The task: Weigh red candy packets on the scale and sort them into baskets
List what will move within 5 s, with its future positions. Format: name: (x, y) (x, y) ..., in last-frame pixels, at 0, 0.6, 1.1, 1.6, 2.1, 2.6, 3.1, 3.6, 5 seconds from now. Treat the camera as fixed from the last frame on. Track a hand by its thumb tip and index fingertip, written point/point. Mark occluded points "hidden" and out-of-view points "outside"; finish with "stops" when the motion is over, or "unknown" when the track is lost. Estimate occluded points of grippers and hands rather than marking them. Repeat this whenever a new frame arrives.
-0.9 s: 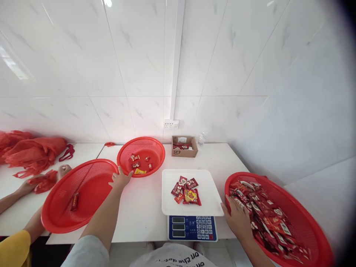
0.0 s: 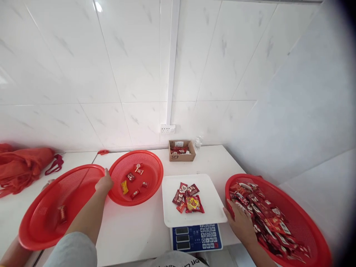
red plastic basket: (62, 205) (62, 205) (113, 167) (135, 168) (142, 167) stops
red plastic basket: (135, 177) (62, 226) stops
yellow and red candy packet: (194, 204) (194, 204) (194, 204) (194, 204) (194, 204) (194, 204) (194, 204) (194, 204) (155, 167)
left hand: (111, 181)/(104, 169) (87, 185)/(87, 181) (103, 194)/(116, 184) (143, 191)/(148, 182) (182, 200)/(181, 186) (192, 211)/(191, 192) (179, 190)/(181, 188) (164, 173)/(159, 167) (161, 167)/(155, 160)

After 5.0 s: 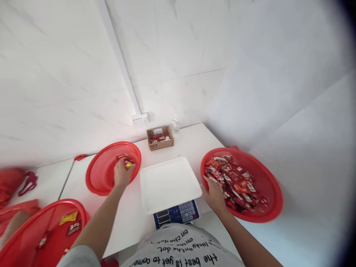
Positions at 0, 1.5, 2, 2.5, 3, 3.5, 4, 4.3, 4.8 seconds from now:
yellow and red candy packet: (128, 164) (124, 176) stops
left hand: (133, 164)/(125, 157) (161, 193)/(159, 182) (165, 194)/(162, 182) (176, 193)/(174, 179) (168, 191)/(165, 177) (175, 194)/(175, 182) (174, 192)/(175, 182) (174, 188)/(174, 179) (170, 192)/(163, 178)
right hand: (201, 184)/(202, 177) (218, 174)/(217, 166) (230, 167)/(225, 163) (209, 174)/(211, 164) (208, 174)/(205, 166) (224, 174)/(230, 166) (257, 180)/(253, 177) (252, 175)/(247, 173) (218, 178)/(216, 174)

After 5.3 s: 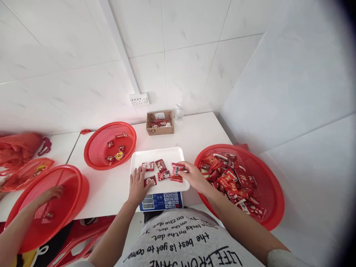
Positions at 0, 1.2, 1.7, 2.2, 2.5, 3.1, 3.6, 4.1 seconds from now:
bunch of dark red candy packets: (178, 172) (165, 172) (163, 169) (162, 170) (162, 170) (162, 171) (167, 170) (157, 169)
left hand: (151, 180)/(145, 167) (169, 173)/(166, 163) (167, 171)/(162, 160) (164, 172)/(159, 157) (164, 170)/(157, 158) (155, 168)/(151, 159) (172, 169)/(163, 158) (164, 172)/(158, 159)
right hand: (179, 172)/(174, 164) (189, 178)/(189, 167) stops

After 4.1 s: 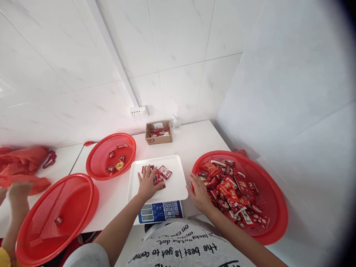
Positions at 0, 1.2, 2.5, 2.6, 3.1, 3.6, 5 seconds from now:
red plastic basket: (111, 156) (111, 156) (95, 163) (94, 165) (18, 219) stops
red plastic basket: (56, 219) (56, 219) (56, 219) (56, 219) (56, 219) (83, 165) (101, 160)
red and white candy packet: (165, 173) (163, 170) (161, 190) stops
bunch of dark red candy packets: (157, 179) (165, 186) (155, 179) (155, 179) (155, 179) (155, 179) (156, 176)
left hand: (162, 181)/(157, 167) (168, 186)/(167, 174) (91, 173)/(82, 164) (88, 172)/(82, 162) (75, 183)/(84, 171) (81, 188)/(94, 176) (155, 180)/(154, 175)
right hand: (188, 186)/(188, 176) (188, 187)/(188, 176) (193, 189)/(198, 180) stops

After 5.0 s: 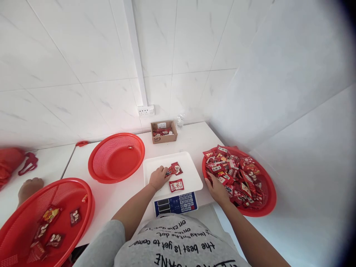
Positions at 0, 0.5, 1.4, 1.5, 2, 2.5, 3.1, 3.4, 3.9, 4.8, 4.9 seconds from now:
red and white candy packet: (176, 185) (176, 185) (180, 174) (174, 173) (147, 163) (129, 168) stops
bunch of dark red candy packets: (169, 172) (158, 164) (119, 173) stops
bunch of red and orange candy packets: hidden hidden hidden hidden hidden hidden hidden hidden (241, 169) (171, 175) (172, 176)
left hand: (171, 175)/(168, 171) (157, 167)/(157, 163) (185, 177)/(182, 167) (182, 175)/(180, 170) (150, 159)/(148, 162) (138, 170)/(135, 167) (139, 168)/(137, 164) (144, 169)/(141, 165) (146, 171)/(144, 166) (166, 182)/(164, 170) (167, 181)/(168, 171)
right hand: (207, 178)/(207, 173) (207, 178)/(207, 173) (207, 179)/(207, 173) (207, 179)/(207, 173) (207, 179)/(206, 174) (213, 177)/(213, 170) (220, 179)/(219, 175) (229, 175)/(227, 173) (241, 166)/(240, 163) (174, 176)/(174, 166) (175, 180)/(174, 170)

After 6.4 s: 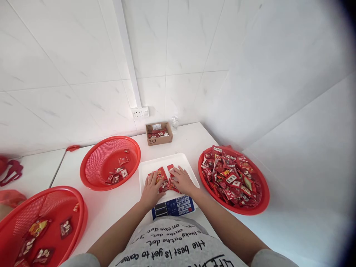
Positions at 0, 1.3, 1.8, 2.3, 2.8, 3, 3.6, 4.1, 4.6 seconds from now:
left hand: (163, 193)/(165, 182) (174, 186)/(169, 171) (174, 191)/(175, 175) (179, 182)/(178, 172) (179, 178)/(173, 167) (178, 182)/(174, 169) (131, 183)/(126, 175) (106, 190)/(104, 186) (97, 189)/(89, 188)
right hand: (172, 180)/(168, 172) (178, 183)/(171, 176) (194, 183)/(189, 177) (202, 176)/(198, 171) (203, 182)/(203, 172) (200, 184)/(203, 174) (203, 181)/(204, 173) stops

